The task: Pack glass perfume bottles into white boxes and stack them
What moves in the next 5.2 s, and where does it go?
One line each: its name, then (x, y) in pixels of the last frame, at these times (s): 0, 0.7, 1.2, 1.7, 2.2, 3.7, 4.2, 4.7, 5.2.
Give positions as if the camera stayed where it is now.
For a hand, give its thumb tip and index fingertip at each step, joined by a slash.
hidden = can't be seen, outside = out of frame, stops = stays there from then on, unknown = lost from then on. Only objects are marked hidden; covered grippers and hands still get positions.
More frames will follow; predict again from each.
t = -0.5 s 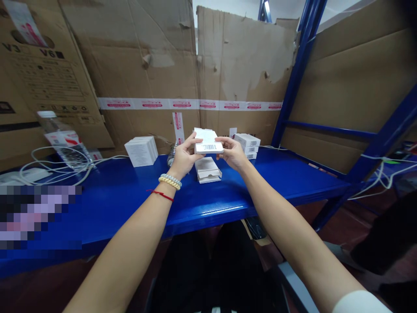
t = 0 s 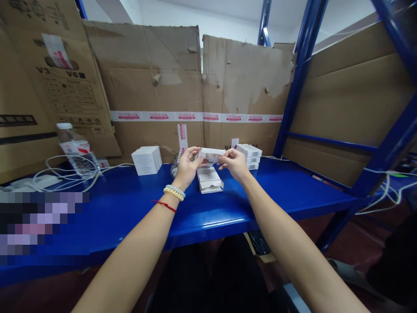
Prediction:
white perfume box with green picture: (212, 156) (208, 151) (205, 149) (205, 148) (203, 148) (203, 146) (208, 141) (212, 154) (212, 160)
left hand: (204, 157)/(200, 149) (202, 164)/(205, 152) (208, 160)/(205, 149) (208, 162)/(207, 150) (207, 162)/(208, 152) (206, 161)/(207, 154) (207, 165)/(208, 164) (208, 169)/(207, 158) (209, 170)/(209, 163)
right hand: (217, 157)/(226, 157) (218, 157)/(221, 159) (216, 156)/(218, 158) (218, 157)/(220, 156) (218, 157)/(223, 154) (216, 159)/(222, 157) (217, 158)/(216, 159) (217, 168)/(218, 157) (218, 170)/(217, 158)

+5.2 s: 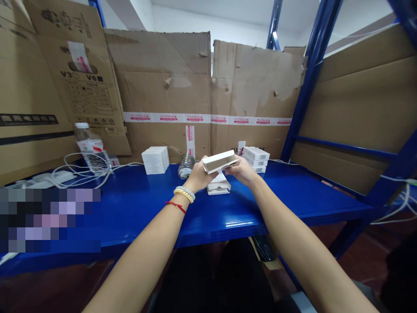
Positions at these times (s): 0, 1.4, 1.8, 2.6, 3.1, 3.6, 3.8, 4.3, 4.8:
white perfume box with green picture: (220, 162) (223, 163) (223, 163) (224, 162) (224, 160) (224, 160) (222, 158) (221, 155) (231, 156)
left hand: (217, 172)/(217, 164) (207, 173)/(209, 166) (208, 174)/(210, 166) (210, 175)/(211, 165) (217, 174)/(213, 162) (218, 172)/(215, 163) (217, 171)/(213, 167) (216, 169)/(211, 165) (226, 175)/(217, 156)
right hand: (226, 172)/(225, 160) (236, 162)/(227, 154) (234, 162)/(227, 154) (237, 158)/(227, 154) (239, 153)/(229, 155) (236, 154)/(232, 153) (236, 151)/(234, 150) (220, 165)/(226, 151) (233, 163)/(229, 152)

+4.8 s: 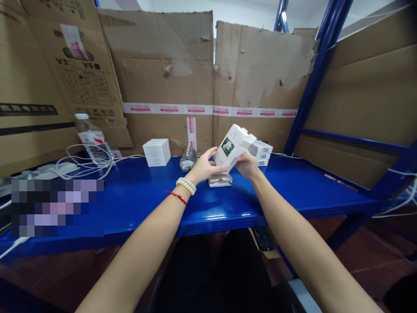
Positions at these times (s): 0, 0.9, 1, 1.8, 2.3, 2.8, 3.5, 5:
white perfume box with green picture: (233, 148) (222, 144) (222, 146) (221, 156) (217, 154) (217, 156) (220, 152) (232, 145)
left hand: (228, 167)/(219, 149) (209, 160)/(207, 148) (208, 159)/(205, 149) (206, 161)/(209, 154) (202, 156)/(204, 150) (203, 159)/(205, 154) (208, 161)/(208, 158) (223, 166)/(221, 154)
right hand: (235, 155)/(231, 144) (225, 152)/(226, 143) (224, 154)/(226, 144) (222, 159)/(221, 146) (232, 156)/(224, 141) (224, 157)/(222, 153) (227, 156)/(234, 144) (224, 150)/(229, 149)

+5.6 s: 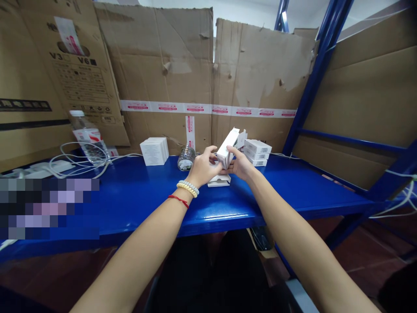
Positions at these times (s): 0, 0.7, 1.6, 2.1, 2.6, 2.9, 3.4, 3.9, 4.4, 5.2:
left hand: (221, 164)/(218, 151) (219, 164)/(220, 158) (221, 161)/(223, 157) (221, 161)/(219, 149) (221, 161)/(220, 148) (223, 164)/(222, 148) (222, 166)/(220, 151) (225, 167)/(218, 144) (223, 167)/(225, 148) (228, 172)/(218, 140)

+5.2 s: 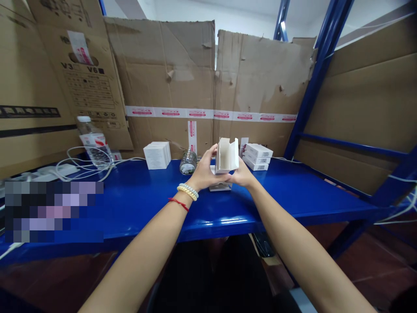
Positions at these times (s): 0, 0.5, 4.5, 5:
white perfume box with green picture: (227, 156) (194, 139) (165, 161) (169, 159)
left hand: (230, 176)/(220, 145) (200, 154)/(182, 136) (170, 170)/(167, 170) (172, 169)/(169, 166)
right hand: (218, 179)/(218, 151) (228, 159)/(232, 151) unknown

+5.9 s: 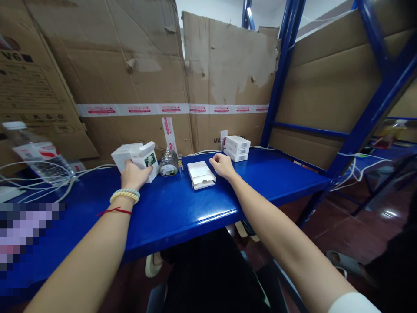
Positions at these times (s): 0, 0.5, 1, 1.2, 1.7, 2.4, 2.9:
white perfume box with green picture: (146, 162) (148, 162) (148, 162) (148, 162) (147, 161) (166, 153) (191, 156)
left hand: (153, 166)/(135, 162) (153, 168)/(140, 167) (153, 169)/(141, 169) (153, 170)/(141, 168) (153, 171)/(144, 169) (161, 160)/(159, 152) (190, 176)/(188, 164)
right hand: (211, 160)/(214, 164) (211, 161)/(213, 165) (211, 162)/(213, 165) (211, 161)/(213, 165) (220, 154)/(219, 158) (206, 158)/(209, 159) (194, 173)/(193, 160)

